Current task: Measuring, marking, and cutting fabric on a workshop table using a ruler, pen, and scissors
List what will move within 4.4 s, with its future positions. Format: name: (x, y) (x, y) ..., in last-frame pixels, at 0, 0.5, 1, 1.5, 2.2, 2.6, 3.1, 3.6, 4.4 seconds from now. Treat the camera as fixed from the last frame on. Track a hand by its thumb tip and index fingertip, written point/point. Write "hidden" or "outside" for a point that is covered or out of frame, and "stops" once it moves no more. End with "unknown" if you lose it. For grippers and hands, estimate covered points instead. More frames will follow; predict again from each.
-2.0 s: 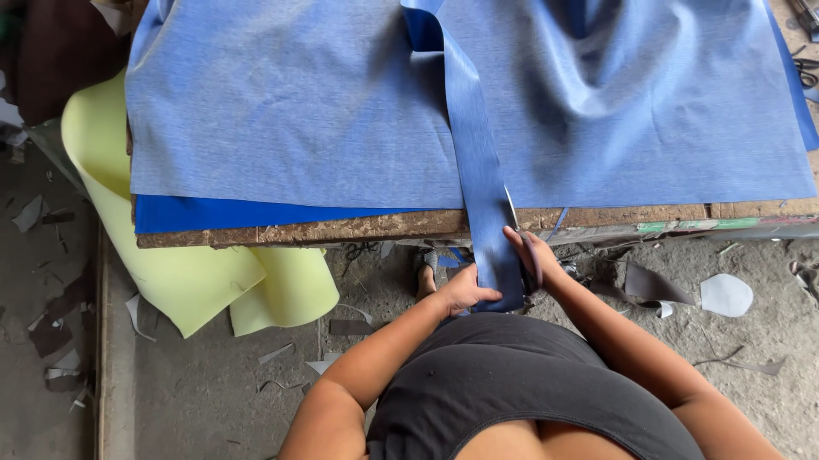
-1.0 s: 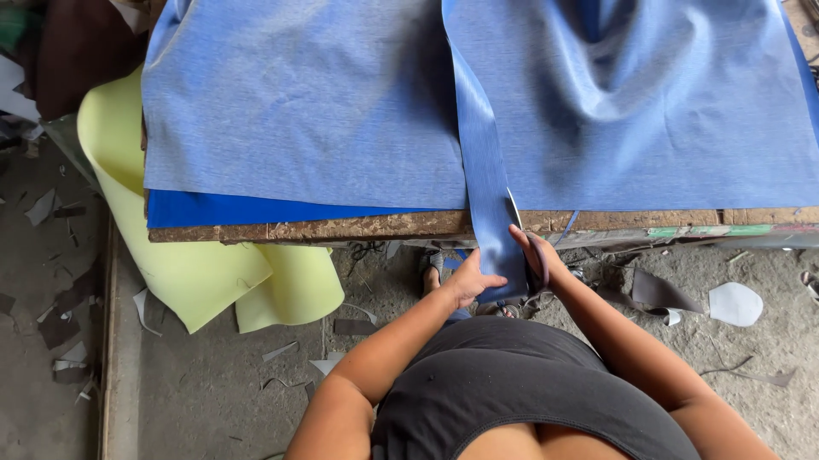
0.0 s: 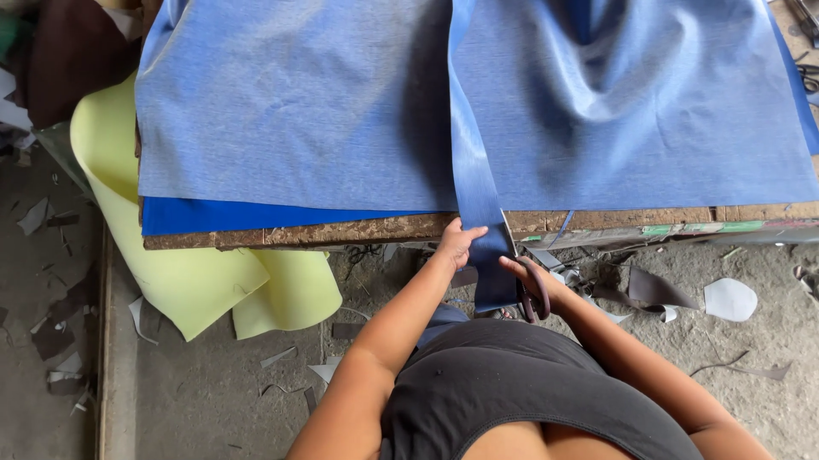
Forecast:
long blue fabric strip: (475, 179) (475, 183) (475, 185) (480, 185) (481, 180) (473, 180) (485, 171) (487, 166) (492, 132)
scissors with maroon handles: (522, 266) (515, 263) (513, 264) (517, 256) (519, 242) (527, 247) (516, 262) (520, 253) (531, 216)
left hand: (491, 226)/(478, 216) (496, 255)/(480, 244) (492, 257)/(476, 242) (499, 271)/(485, 256) (511, 296)/(501, 277) (483, 217)/(478, 219) (498, 247)/(490, 235) (492, 252)/(478, 235) (508, 161)/(519, 146)
right hand: (495, 260)/(507, 285) (498, 249)/(500, 266) (491, 253)/(499, 271) (502, 241)/(505, 259) (499, 223)/(503, 243) (501, 254)/(509, 262) (497, 251)/(501, 266) (485, 254)/(504, 249) (514, 232)/(535, 201)

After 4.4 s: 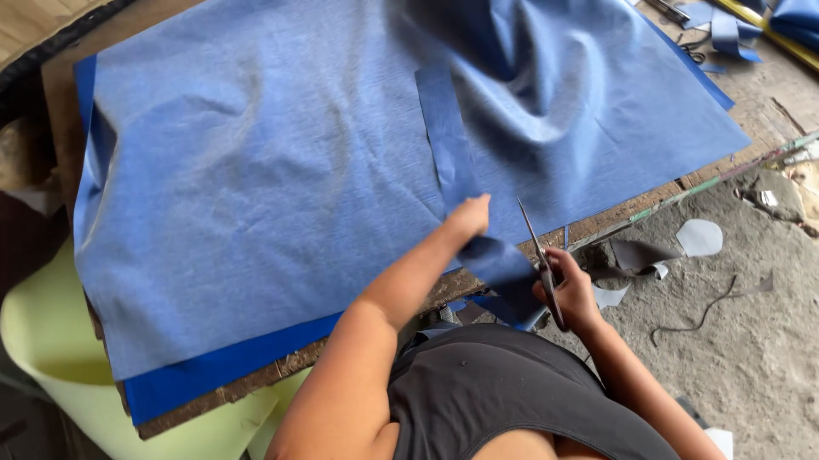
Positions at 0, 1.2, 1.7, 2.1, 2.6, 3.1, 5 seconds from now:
long blue fabric strip: (461, 192) (432, 214) (452, 217) (458, 214) (457, 213) (458, 207) hidden
scissors with maroon handles: (544, 266) (487, 273) (498, 285) (496, 284) (483, 267) (479, 230) (531, 160)
left hand: (486, 213)/(489, 195) (445, 259)/(440, 258) (473, 281)/(462, 272) (478, 288)/(465, 275) (474, 293)/(463, 277) (456, 295)/(452, 277) (487, 216)/(474, 204)
right hand: (535, 286)/(541, 251) (487, 256)/(494, 267) (476, 271)/(482, 283) (480, 267)/(489, 275) (474, 248)/(485, 259) (475, 211)/(489, 226) unknown

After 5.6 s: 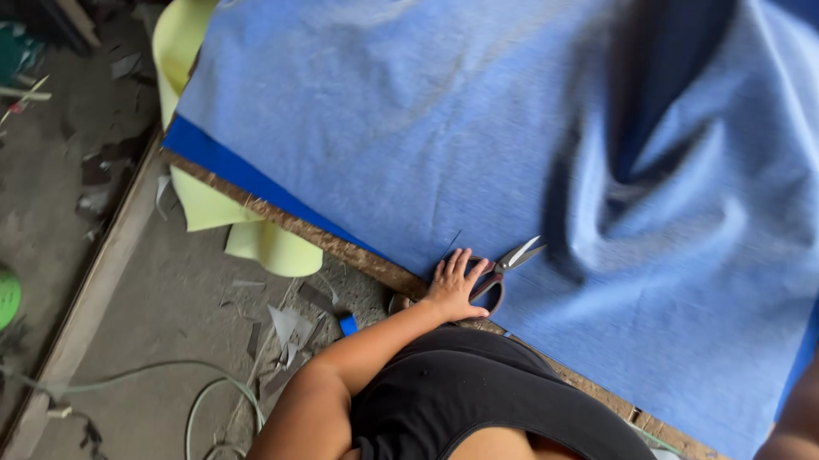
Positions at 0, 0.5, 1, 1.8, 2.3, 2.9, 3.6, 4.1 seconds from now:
scissors with maroon handles: (496, 272) (471, 234) (521, 187) (574, 225) (574, 225) (574, 225) (574, 225) hidden
long yellow ruler: outside outside outside outside (700, 211) (515, 150) (407, 134) (407, 134)
silver and black pen: outside outside outside outside (747, 320) (619, 259) (459, 95) hidden
large blue fabric sheet: (525, 147) (525, 147) (525, 147) (525, 147) (550, 150) (530, 143) (547, 150) (509, 112)
left hand: (487, 316)/(485, 258) (461, 262)/(446, 232) (513, 208)/(497, 186) (465, 313)/(474, 271) (473, 318)/(494, 295) (462, 311)/(473, 312) (318, 7)/outside (280, 53)/(288, 66)

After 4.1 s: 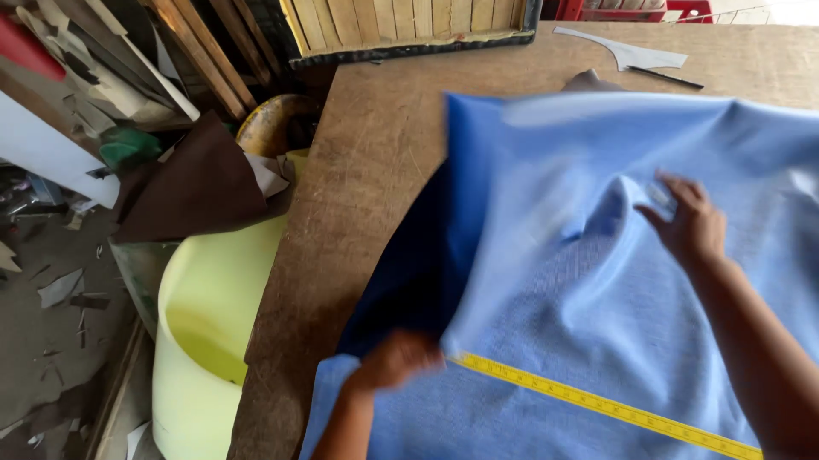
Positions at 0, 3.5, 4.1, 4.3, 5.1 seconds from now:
large blue fabric sheet: (614, 287) (550, 238) (593, 288) (593, 288) (655, 359)
left hand: (433, 352)/(439, 358) (379, 51)/(370, 71) (285, 323)/(277, 319) (326, 423)/(314, 417) outside

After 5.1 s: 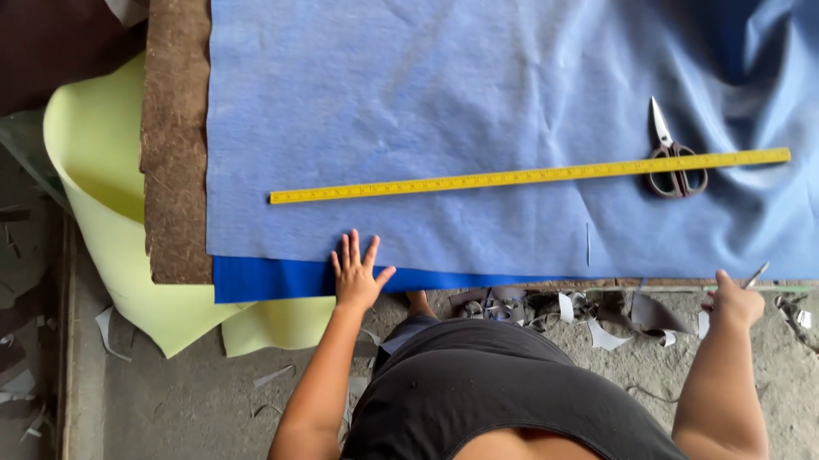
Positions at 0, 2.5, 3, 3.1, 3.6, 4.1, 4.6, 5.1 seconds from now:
long yellow ruler: (531, 175) (531, 175) (447, 169) (396, 174) (237, 180) (228, 182) (224, 188) (221, 177)
silver and black pen: (755, 277) hidden (482, 161) (415, 163) (241, 162) (230, 158) stops
large blue fabric sheet: (525, 128) (459, 85) stops
left hand: (394, 266)/(376, 234) (319, 272)/(307, 261) (279, 250)/(277, 240) (281, 239)/(266, 222) (231, 278)/(249, 282) (225, 274)/(234, 287) (220, 273)/(224, 287) (246, 188)/(225, 167)
right hand: (716, 268)/(722, 290) (626, 195)/(642, 179) (489, 165)/(472, 154) (422, 162)/(406, 156) (247, 148)/(226, 152) (232, 159)/(221, 147) stops

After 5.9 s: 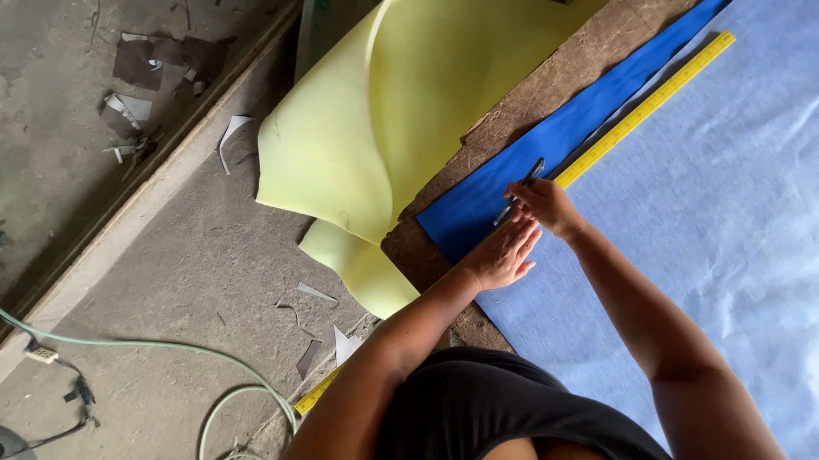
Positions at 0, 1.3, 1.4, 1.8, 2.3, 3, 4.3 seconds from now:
long yellow ruler: (525, 211) (522, 219) (523, 221) (449, 291) (406, 377) (424, 370) (442, 360)
silver and black pen: (520, 192) (482, 241) (511, 258) (664, 344) (591, 271) (570, 279) (541, 298)
left hand: (534, 261)/(543, 229) (528, 257)/(542, 232) (521, 239)/(533, 220) (439, 313)/(438, 297) (402, 389)/(387, 397) (481, 340)/(473, 343) (480, 340)/(470, 348)
right hand: (508, 185)/(503, 200) (508, 221)/(504, 214) (526, 228)/(520, 221) (649, 333)/(647, 326) (563, 286)/(579, 270) (542, 297)/(558, 276) (520, 308)/(533, 298)

